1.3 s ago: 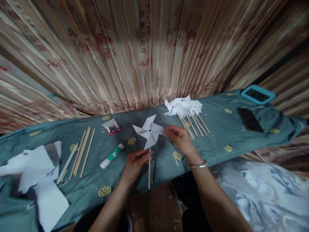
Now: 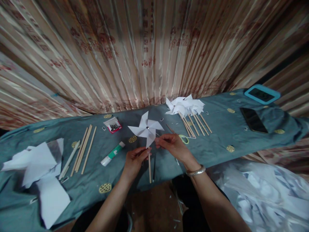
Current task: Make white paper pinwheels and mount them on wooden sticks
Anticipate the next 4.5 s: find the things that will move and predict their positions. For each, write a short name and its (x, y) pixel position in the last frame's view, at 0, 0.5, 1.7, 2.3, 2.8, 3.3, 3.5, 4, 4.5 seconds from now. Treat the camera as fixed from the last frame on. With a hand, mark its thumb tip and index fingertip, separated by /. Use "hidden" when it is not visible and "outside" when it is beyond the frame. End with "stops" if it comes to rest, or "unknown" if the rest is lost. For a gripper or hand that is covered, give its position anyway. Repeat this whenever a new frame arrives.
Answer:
white paper pinwheel on a wooden stick: (147, 129) (156, 133) (151, 130) (151, 130) (151, 131) (156, 133) (154, 133) (151, 131) (149, 130)
left hand: (152, 150)/(151, 150) (158, 156)/(157, 154) (155, 152)/(153, 150) (155, 152)/(153, 151) (156, 153)/(154, 151) (158, 156)/(157, 154) (157, 155)/(156, 153) (154, 152)/(153, 151) (155, 152)/(153, 150)
right hand: (154, 140)/(157, 147) (168, 126)/(166, 130) (160, 135)/(164, 144) (154, 140)/(157, 149) (152, 144)/(154, 150) (170, 127)/(170, 129) (167, 130)/(167, 132) (162, 133)/(163, 137) (159, 137)/(160, 142)

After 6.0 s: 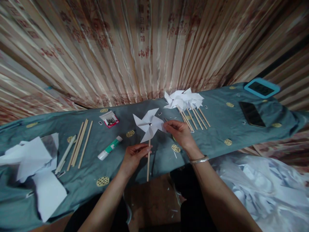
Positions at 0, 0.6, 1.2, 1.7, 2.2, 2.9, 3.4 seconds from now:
white paper pinwheel on a wooden stick: (150, 126) (147, 124) (147, 124) (148, 124) (138, 118) (160, 97) (169, 101)
left hand: (153, 147)/(152, 146) (152, 145)/(151, 144) (153, 145)/(151, 144) (153, 146)/(151, 145) (146, 138)/(146, 136) (143, 139)/(144, 136) (145, 140)/(145, 137)
right hand: (162, 125)/(163, 128) (157, 130)/(159, 135) (154, 134)/(155, 139) (150, 138)/(151, 142) (143, 151)/(145, 153) (170, 126)/(171, 130) (177, 122)/(177, 125)

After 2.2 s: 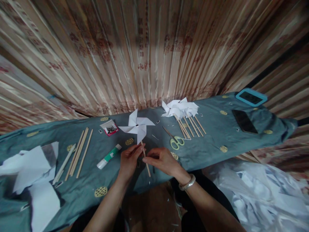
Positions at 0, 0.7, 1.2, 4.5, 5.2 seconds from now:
white paper pinwheel on a wooden stick: (138, 126) (158, 107) (166, 110) stops
square white paper sheet: (32, 166) (32, 166) (32, 166) (23, 169) (129, 157)
left hand: (145, 146)/(145, 144) (143, 147)/(143, 144) (144, 149)/(144, 145) (146, 187)/(154, 197) (144, 192)/(150, 193)
right hand: (143, 159)/(144, 161) (168, 134)/(169, 138) (175, 130)/(175, 133) (57, 156)/(61, 157) (139, 156)/(149, 160)

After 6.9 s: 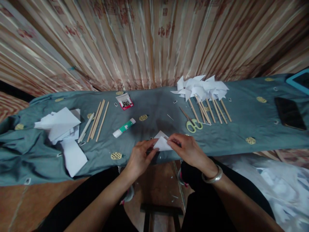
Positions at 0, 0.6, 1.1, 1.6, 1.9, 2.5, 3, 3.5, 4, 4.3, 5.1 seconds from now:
square white paper sheet: (162, 142) (161, 142) (163, 142) (163, 141) (163, 140) (164, 141) (165, 141) (166, 144) (166, 142) (165, 145) (178, 141)
left hand: (157, 149)/(159, 140) (165, 167)/(172, 156) (161, 167)/(168, 153) (161, 166)/(168, 151) (161, 166)/(168, 151) (160, 165)/(168, 150) (159, 164)/(166, 151) (144, 171)/(153, 158) (150, 163)/(154, 152) (160, 151)/(161, 137) (165, 141)/(172, 143)
right hand: (169, 142)/(168, 144) (171, 139)/(169, 142) (171, 138)/(169, 140) (171, 137)/(169, 140) (171, 137)/(168, 140) (169, 140)/(168, 137) (173, 145)/(174, 132) (186, 145)/(181, 135) (184, 138)/(179, 132) (173, 144)/(172, 143) (192, 145)/(179, 142)

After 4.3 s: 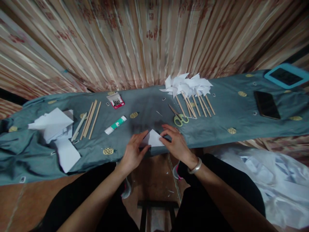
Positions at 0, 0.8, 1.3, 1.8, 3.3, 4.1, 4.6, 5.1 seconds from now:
square white paper sheet: (153, 139) (165, 134) (163, 136) (159, 143) (156, 141) (156, 136) stops
left hand: (149, 144)/(149, 132) (153, 135)/(160, 136) (157, 143)/(159, 143) (150, 150)/(155, 149) (152, 151)/(154, 151) (157, 155)/(162, 143) (158, 158)/(161, 143) (158, 158)/(161, 143)
right hand: (160, 138)/(160, 137) (177, 137)/(166, 135) (176, 141)/(166, 137) (170, 147)/(162, 145) (165, 144)/(163, 143) (163, 138)/(161, 129) stops

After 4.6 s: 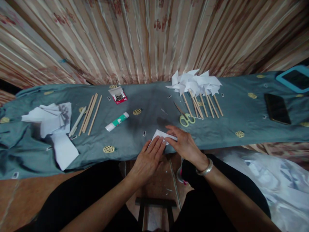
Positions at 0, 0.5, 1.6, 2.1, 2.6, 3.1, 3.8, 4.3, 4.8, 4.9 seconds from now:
square white paper sheet: (160, 135) (160, 136) (162, 139) (161, 140) (160, 139) (166, 126) (153, 132) (152, 131) (153, 129) (153, 128)
scissors with light green handles: (184, 116) (184, 116) (184, 116) (184, 116) (184, 116) (184, 116) (182, 115) (182, 115) (188, 124) (186, 126)
left hand: (161, 158)/(166, 143) (161, 159)/(166, 143) (147, 158)/(156, 145) (141, 161)/(147, 149) (141, 161)/(147, 149) (140, 159)/(142, 142) (151, 142)/(149, 145) (151, 141)/(148, 144) (153, 140)/(149, 143) (153, 138)/(149, 142)
right hand: (166, 137)/(164, 128) (166, 137)/(163, 127) (178, 139)/(171, 130) (180, 140)/(171, 130) (176, 138)/(170, 132) (178, 133)/(176, 133) (183, 124)/(179, 119) (188, 121)/(186, 119) (193, 129)/(193, 126) (193, 132)/(191, 128)

